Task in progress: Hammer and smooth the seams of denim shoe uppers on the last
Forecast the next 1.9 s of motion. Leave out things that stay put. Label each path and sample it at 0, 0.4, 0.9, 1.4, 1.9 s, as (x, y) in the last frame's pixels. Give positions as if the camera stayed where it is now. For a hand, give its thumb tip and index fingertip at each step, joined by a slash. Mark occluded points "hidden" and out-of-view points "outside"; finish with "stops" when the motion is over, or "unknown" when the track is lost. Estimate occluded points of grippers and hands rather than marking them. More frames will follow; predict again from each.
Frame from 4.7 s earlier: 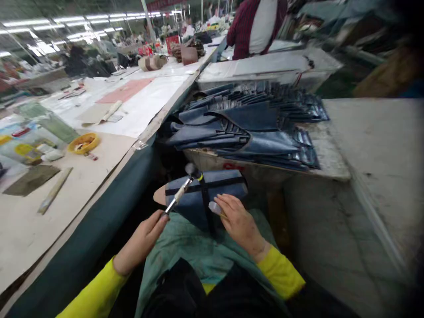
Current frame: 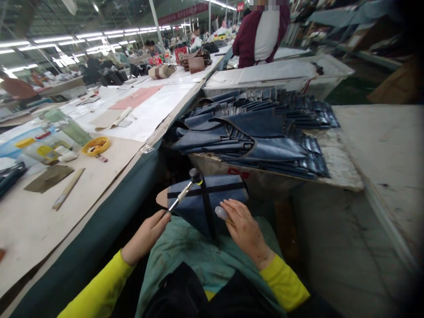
black-handled mallet: (180, 198) (160, 197) (73, 198) (57, 203) (57, 203)
small pale smoothing tool: (222, 213) (210, 205) (198, 202) (200, 207) (247, 189)
blue denim upper with black seams: (205, 201) (203, 201) (200, 197) (202, 192) (209, 199)
left hand: (168, 216)/(168, 225) (155, 213)/(158, 218) (69, 213)/(61, 215) (195, 196)/(203, 192) (202, 196)/(204, 195)
right hand: (229, 217)/(219, 204) (218, 209)/(208, 199) (202, 204)/(200, 199) (208, 207)/(200, 196) (245, 193)/(242, 186)

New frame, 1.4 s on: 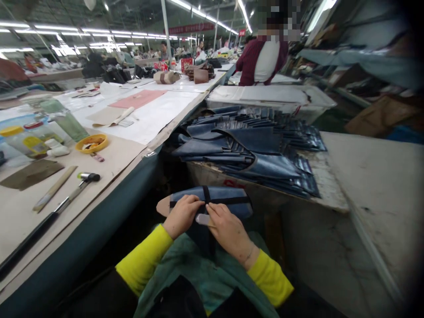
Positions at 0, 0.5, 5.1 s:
small pale smoothing tool: (204, 220) (252, 204) (179, 145)
blue denim upper with black seams: (207, 204) (213, 212) hidden
left hand: (199, 207)/(207, 204) (207, 208)/(207, 207) (77, 228)/(103, 215)
right hand: (212, 220)/(204, 207) (250, 209)/(247, 201) (154, 157)/(170, 166)

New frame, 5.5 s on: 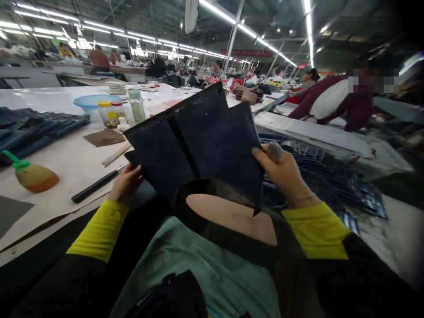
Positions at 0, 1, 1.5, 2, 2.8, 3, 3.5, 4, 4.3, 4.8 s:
small pale smoothing tool: (274, 152) (304, 241) (297, 222) (288, 251) (289, 231) (287, 238) (290, 244) (289, 247) (290, 238) (275, 231)
blue denim upper with black seams: (193, 148) (238, 225) (238, 226) (244, 228) (234, 217) (232, 217) (232, 218) (233, 218) stops
left hand: (144, 166)/(144, 158) (198, 221)/(202, 211) (185, 191)/(184, 185) (240, 219)/(251, 214) (262, 239)/(270, 225) (261, 239)/(269, 226) (262, 238)/(266, 231) (276, 243)/(280, 234) (275, 242)/(278, 234) (264, 240)/(272, 231)
right hand: (251, 152)/(251, 158) (294, 240)/(291, 236) (292, 221)/(286, 210) (280, 247)/(278, 236) (279, 227)/(273, 224) (278, 232)/(271, 226) (279, 237)/(272, 230) (281, 241)/(275, 232) (287, 240)/(294, 228) (281, 239)/(275, 228)

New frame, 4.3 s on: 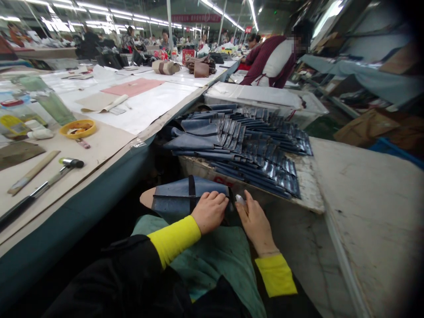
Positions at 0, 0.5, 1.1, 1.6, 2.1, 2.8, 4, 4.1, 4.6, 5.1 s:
small pale smoothing tool: (240, 201) (226, 199) (208, 200) (192, 201) (192, 203) (191, 201) (169, 197) (165, 198) (172, 198) (178, 199)
blue denim upper with black seams: (190, 200) (188, 198) (184, 197) (184, 200) (185, 203) (185, 200) (180, 202) (180, 202) (179, 201) (183, 203)
left hand: (226, 210)/(229, 201) (218, 211)/(224, 201) (201, 210)/(207, 201) (179, 212)/(186, 199) (178, 211)/(182, 201) (183, 211)/(189, 202) (163, 209)/(168, 198) (160, 209)/(165, 197) (146, 208)/(148, 197) (155, 210)/(159, 198)
right hand: (237, 204)/(243, 190) (230, 206)/(226, 197) (211, 207)/(208, 197) (195, 207)/(191, 198) (197, 207)/(190, 200) (193, 203)/(188, 200) (172, 203)/(167, 196) (168, 202)/(163, 195) (152, 202)/(147, 196) (182, 204)/(176, 198)

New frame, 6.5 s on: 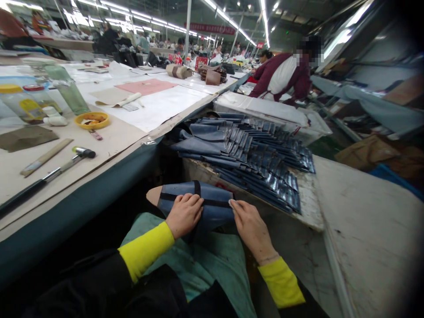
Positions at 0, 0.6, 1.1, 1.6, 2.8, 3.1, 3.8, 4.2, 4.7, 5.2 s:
black-handled mallet: (44, 182) (43, 181) (117, 190) (173, 213) (191, 195) (195, 197) (167, 201) (149, 203) (145, 210) (107, 184)
small pale smoothing tool: (232, 203) (217, 214) (217, 216) (220, 218) (219, 216) (219, 216) (221, 218) (221, 217) (223, 220) (223, 217)
left hand: (203, 209)/(205, 201) (53, 182)/(42, 177) (103, 208)/(102, 216) (157, 227)/(156, 231) (178, 217)/(177, 221) (184, 214)/(180, 221) unknown
right hand: (235, 211)/(230, 201) (217, 222)/(216, 207) (223, 226)/(218, 209) (225, 228)/(219, 209) (227, 230)/(220, 209) (227, 230)/(221, 209) stops

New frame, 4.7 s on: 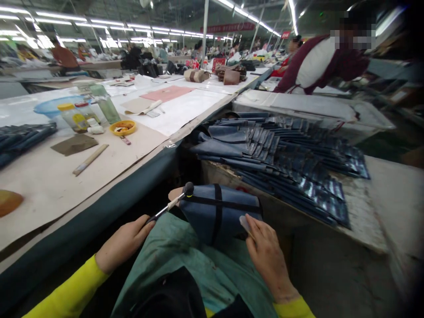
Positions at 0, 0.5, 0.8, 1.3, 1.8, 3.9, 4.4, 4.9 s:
black-handled mallet: (167, 208) (134, 182) (100, 168) (89, 177) stops
small pale smoothing tool: (245, 223) (245, 220) (244, 218) (240, 215) (255, 213) (354, 129) outside outside
blue denim upper with black seams: (218, 212) (217, 210) (217, 211) (210, 217) (211, 222) hidden hidden hidden
left hand: (151, 222)/(150, 229) (127, 198)/(126, 198) (94, 178)/(91, 177) (191, 210)/(197, 199) (207, 214)/(209, 200) unknown
right hand: (250, 231)/(245, 211) (249, 231)/(246, 212) (248, 229)/(246, 212) (246, 225)/(240, 208) (255, 219)/(250, 206) (293, 122)/(270, 134) unknown

